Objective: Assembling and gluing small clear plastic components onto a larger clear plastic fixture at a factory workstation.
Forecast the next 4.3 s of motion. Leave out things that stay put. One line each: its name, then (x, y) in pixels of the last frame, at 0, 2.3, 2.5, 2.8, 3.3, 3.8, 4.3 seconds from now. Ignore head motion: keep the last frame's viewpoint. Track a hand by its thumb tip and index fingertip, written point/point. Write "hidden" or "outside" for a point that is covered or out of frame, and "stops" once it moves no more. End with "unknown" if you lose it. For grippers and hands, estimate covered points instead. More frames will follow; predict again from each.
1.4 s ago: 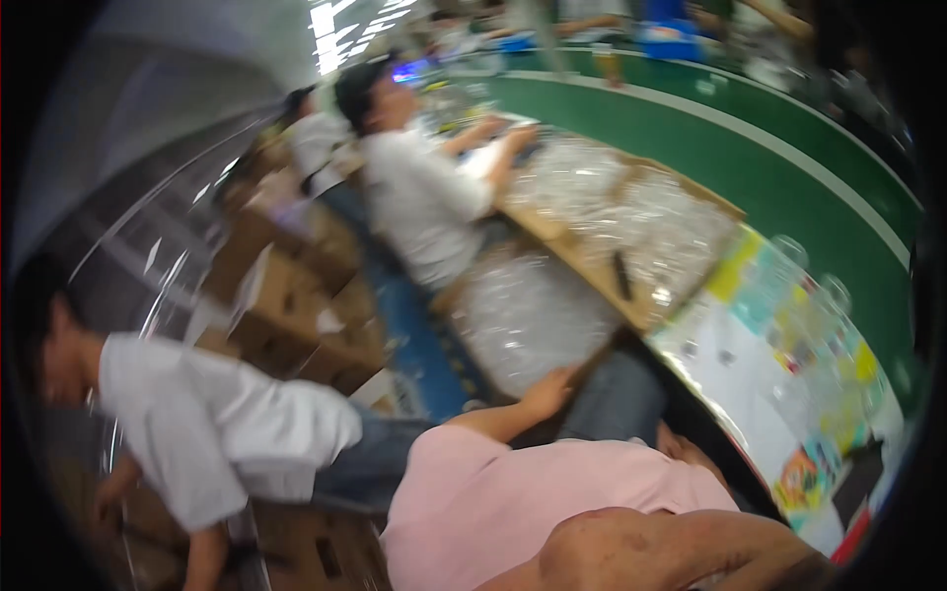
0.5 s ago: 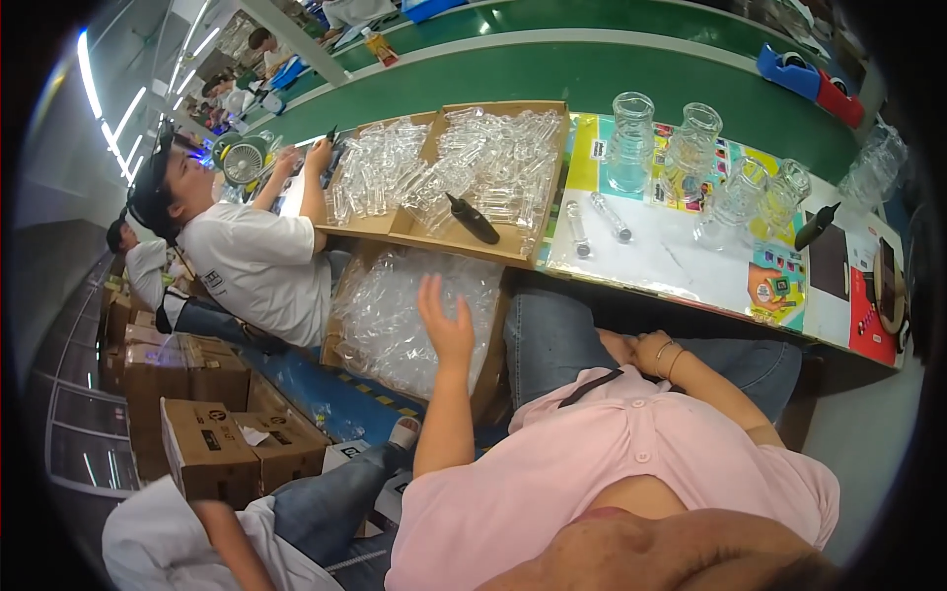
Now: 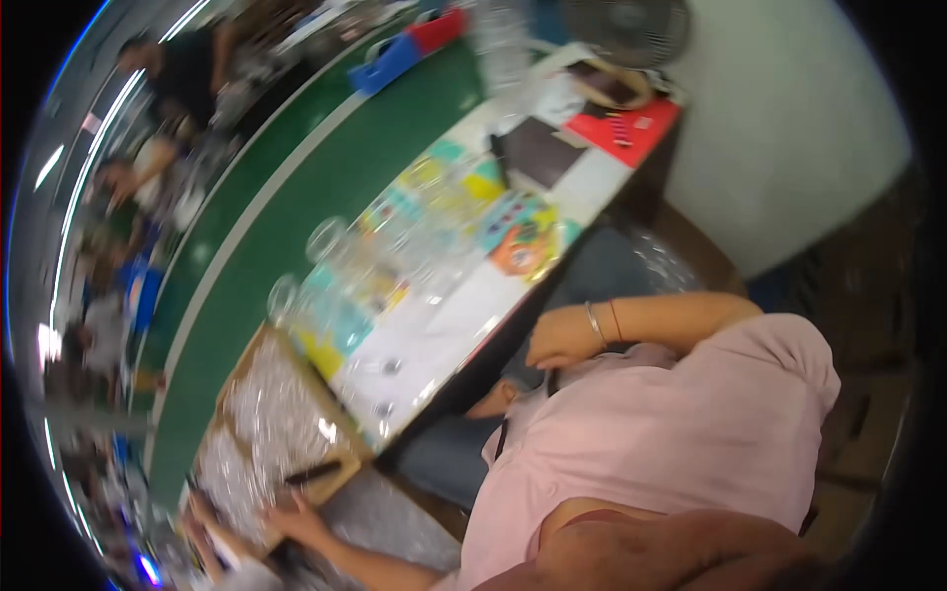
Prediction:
clear plastic figure body with arms: hidden hidden hidden hidden (345, 484) (446, 380) (515, 447)
left hand: (296, 487)/(261, 491) (294, 472)/(267, 470) (281, 481)/(243, 475) (274, 488)/(240, 486) (358, 487)/(299, 488) (418, 418)/(379, 371) (544, 469)/(480, 397)
right hand: (548, 363)/(539, 358) (641, 136)/(636, 125) (612, 168)/(611, 161) (719, 118)/(693, 108) (542, 382)/(469, 315) (505, 403)/(445, 350) (554, 405)/(466, 389)

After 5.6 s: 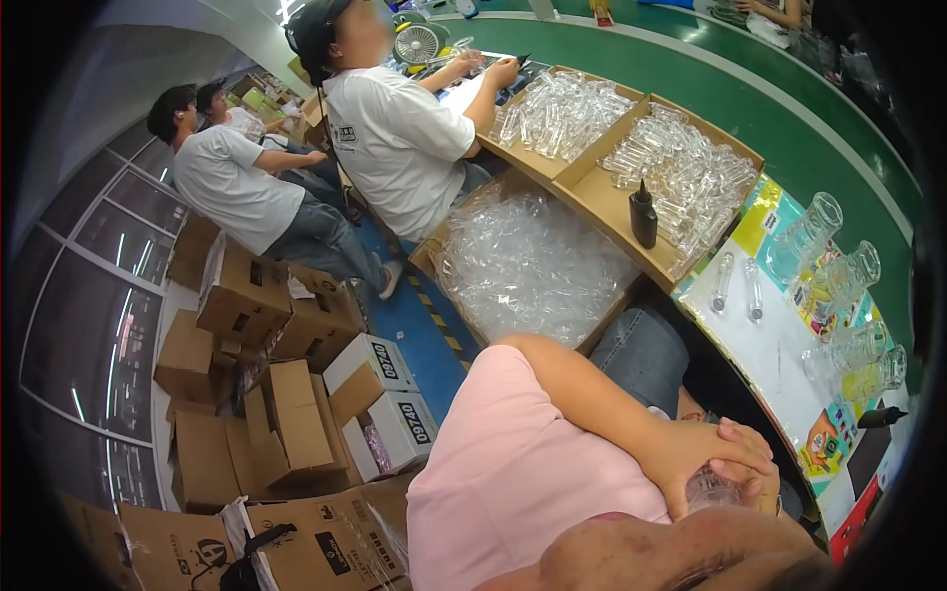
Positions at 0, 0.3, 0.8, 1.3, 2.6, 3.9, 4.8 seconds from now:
clear plastic figure body with arms: (716, 489) (685, 518) (682, 540) (738, 387) (766, 412) (690, 497) (741, 432)
left hand: (660, 533)/(764, 470) (636, 526)/(742, 495) (701, 511)/(741, 495) (748, 334)/(769, 372) (741, 473)/(791, 400) (636, 506)/(745, 471) (734, 420)/(743, 365)
right hand: (755, 477)/(713, 467) (726, 529)/(689, 489) (737, 507)/(693, 490) (829, 369)/(814, 348) (792, 398)/(825, 373) (717, 534)/(701, 476) (792, 420)/(760, 397)

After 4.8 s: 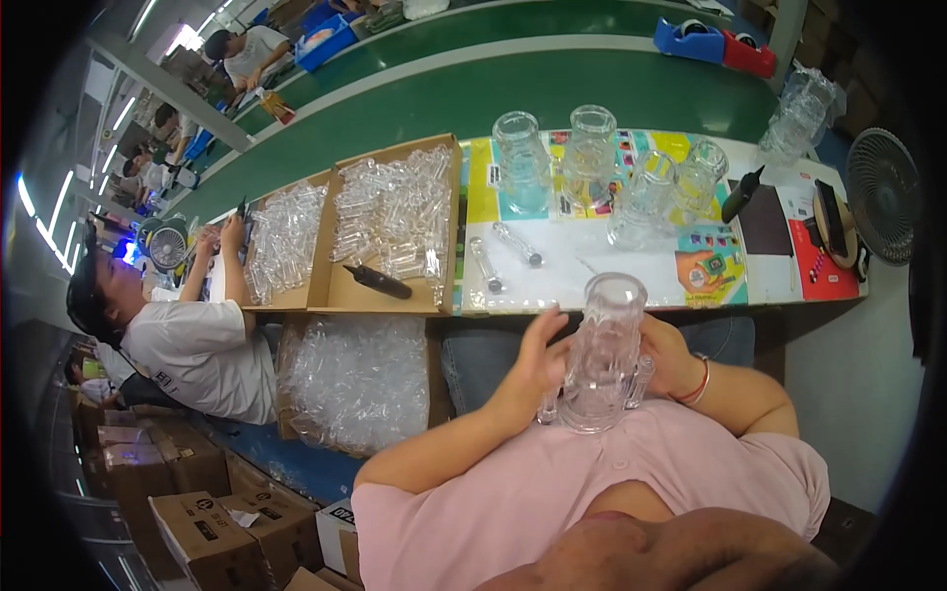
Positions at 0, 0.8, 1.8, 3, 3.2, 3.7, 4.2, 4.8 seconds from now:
clear plastic figure body with arms: (601, 359) (454, 77) (447, 101) stops
black glue bottle: (379, 281) (379, 281) (379, 281) (237, 267) (196, 258) (229, 285) (226, 292) (217, 286)
left hand: (571, 369)/(554, 311) (443, 88)/(437, 97) (249, 233)/(210, 194) (252, 257)/(226, 271) (210, 246)/(190, 263) (241, 275)/(218, 295) (236, 280)/(217, 298) (228, 273)/(208, 291)
right hand: (635, 311)/(588, 322) (661, 302)/(656, 287) (662, 299)/(656, 283) (677, 298)/(669, 285) (688, 304)/(679, 291) (684, 290)/(675, 279) (673, 290)/(667, 278) (661, 313)/(654, 288)

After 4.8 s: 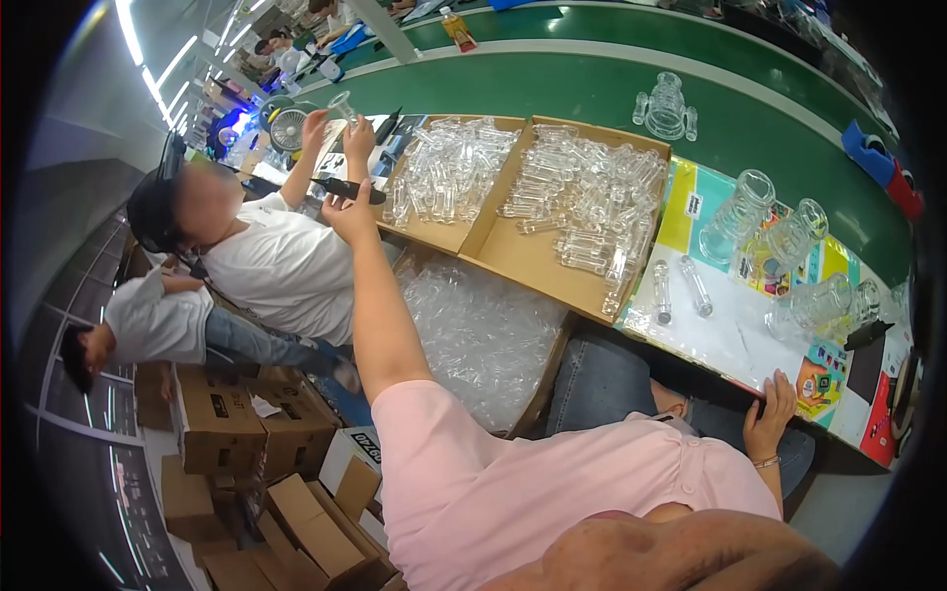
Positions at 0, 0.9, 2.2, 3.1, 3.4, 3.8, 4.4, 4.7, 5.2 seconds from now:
small clear plastic arm: hidden hidden (740, 410) (778, 409) (771, 409) (598, 248) (537, 237) stops
small clear plastic arm: (694, 285) (694, 285) (694, 285) (694, 285) (694, 285) (694, 285) (692, 280) (724, 331) (751, 382)
left hand: (367, 182)/(335, 191) (361, 176)/(328, 183) (733, 412)/(758, 393) (746, 416)/(757, 391) (744, 416)/(754, 389) (602, 280)/(586, 266) (643, 328)/(648, 311) (701, 352)/(688, 288) (740, 387)/(743, 339)
right hand: (763, 401)/(772, 378) (761, 404)/(768, 382) (747, 432)/(753, 409) (776, 419)/(778, 405) (767, 418)/(772, 405) (747, 407)/(750, 385) (692, 301)/(708, 287) (720, 345)/(741, 332) (740, 395)/(767, 388)

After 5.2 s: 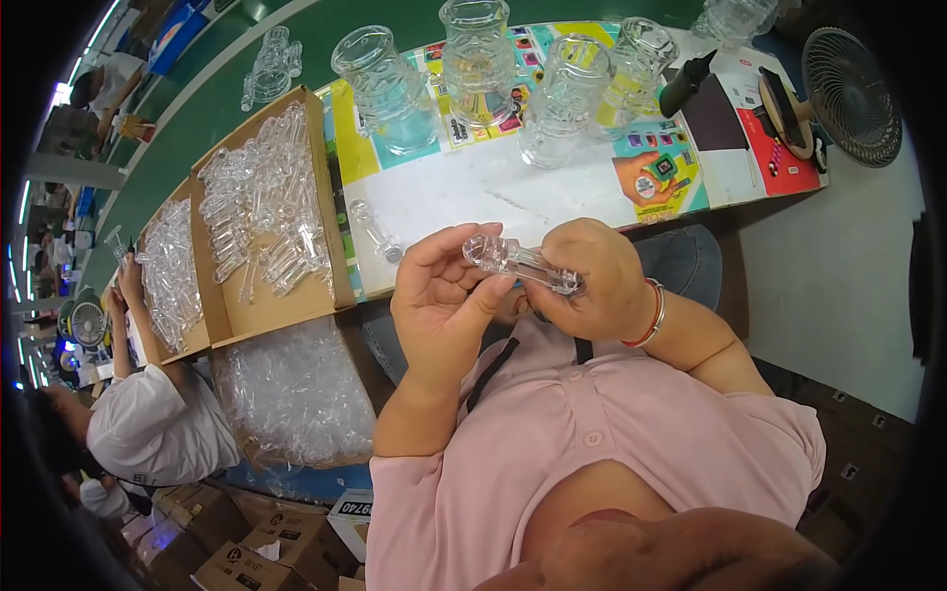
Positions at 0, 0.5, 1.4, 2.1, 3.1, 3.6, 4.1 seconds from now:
clear plastic figure body: (565, 100) (565, 100) (512, 158) (511, 236) (594, 267) (521, 255) (573, 329)
small clear plastic arm: (521, 264) (581, 255) (661, 225) (607, 263) (592, 292) (584, 305) hidden
left hand: (509, 281)/(465, 226) (561, 259)/(542, 190) (526, 208)/(486, 157) (506, 333)/(466, 233) (576, 358)/(565, 263) (532, 346)/(490, 238) (553, 387)/(549, 291)
right hand: (530, 281)/(551, 256) (596, 229)/(557, 224) (685, 215)/(654, 176) (628, 251)/(580, 216) (581, 275)/(545, 264) (537, 185)/(478, 212) (574, 257)/(523, 301)

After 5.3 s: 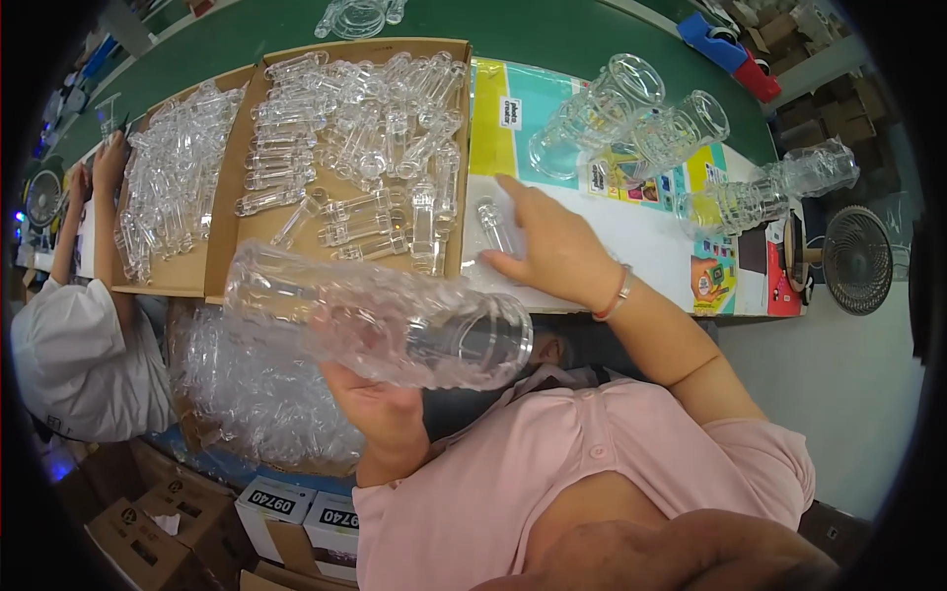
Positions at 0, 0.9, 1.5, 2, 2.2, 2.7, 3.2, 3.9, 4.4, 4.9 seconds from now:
clear plastic figure body: (377, 322) (622, 326) (640, 325) (670, 385) (680, 416) (696, 457) (652, 356) (670, 367) (686, 469) (622, 354)
small clear plastic arm: hidden (603, 404) (620, 401) hidden hidden hidden (606, 390) (640, 425) (611, 411) (586, 398)
small clear plastic arm: (496, 230) (696, 333) (694, 343) hidden hidden hidden hidden (702, 400) (680, 390) (660, 382)
left hand: (413, 398)/(327, 301) (644, 409)/(559, 290) (659, 407)/(589, 291) (634, 423)/(620, 330) (653, 448)/(669, 353) (669, 489)/(719, 405) (630, 327)/(633, 336) (641, 332)/(655, 333) (679, 468)/(675, 397) (590, 428)/(568, 344)
right hand: (507, 240)/(511, 181) (710, 315)/(663, 284) (696, 343)/(679, 297) (747, 353)/(676, 306) (716, 385)/(653, 369) (734, 454)/(680, 440) (679, 321)/(642, 327) (712, 306)/(660, 343) (706, 416)/(652, 437) (683, 315)/(638, 313)

